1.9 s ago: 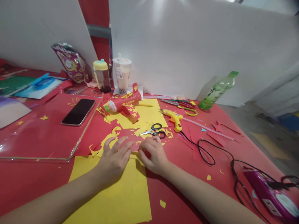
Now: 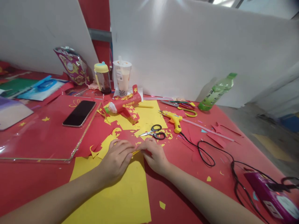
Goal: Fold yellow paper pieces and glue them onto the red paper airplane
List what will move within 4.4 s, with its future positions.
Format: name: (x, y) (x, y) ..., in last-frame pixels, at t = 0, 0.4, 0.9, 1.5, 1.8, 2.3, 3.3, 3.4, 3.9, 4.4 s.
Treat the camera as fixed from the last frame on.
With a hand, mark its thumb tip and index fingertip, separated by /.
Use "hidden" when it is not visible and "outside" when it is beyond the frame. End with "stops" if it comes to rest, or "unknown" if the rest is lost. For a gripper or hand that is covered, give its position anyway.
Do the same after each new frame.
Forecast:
small yellow paper strip: (135, 152) (135, 153) (135, 153) (135, 157) (133, 161) (133, 161) (133, 157) stops
left hand: (130, 153)/(137, 151) (133, 155)/(133, 154) (130, 151)/(132, 157) (132, 151)/(133, 156) (132, 153)/(131, 159) (132, 153)/(132, 160) (130, 156)/(131, 158) (131, 156)/(130, 159) (130, 156)/(129, 161) (129, 156)/(128, 162)
right hand: (141, 148)/(137, 152) (141, 149)/(137, 153) (142, 147)/(143, 152) (139, 149)/(140, 154) (137, 154)/(137, 157) (137, 155)/(137, 158) (136, 150)/(137, 153) (136, 149)/(136, 152) (136, 150)/(137, 154) (138, 152)/(138, 156)

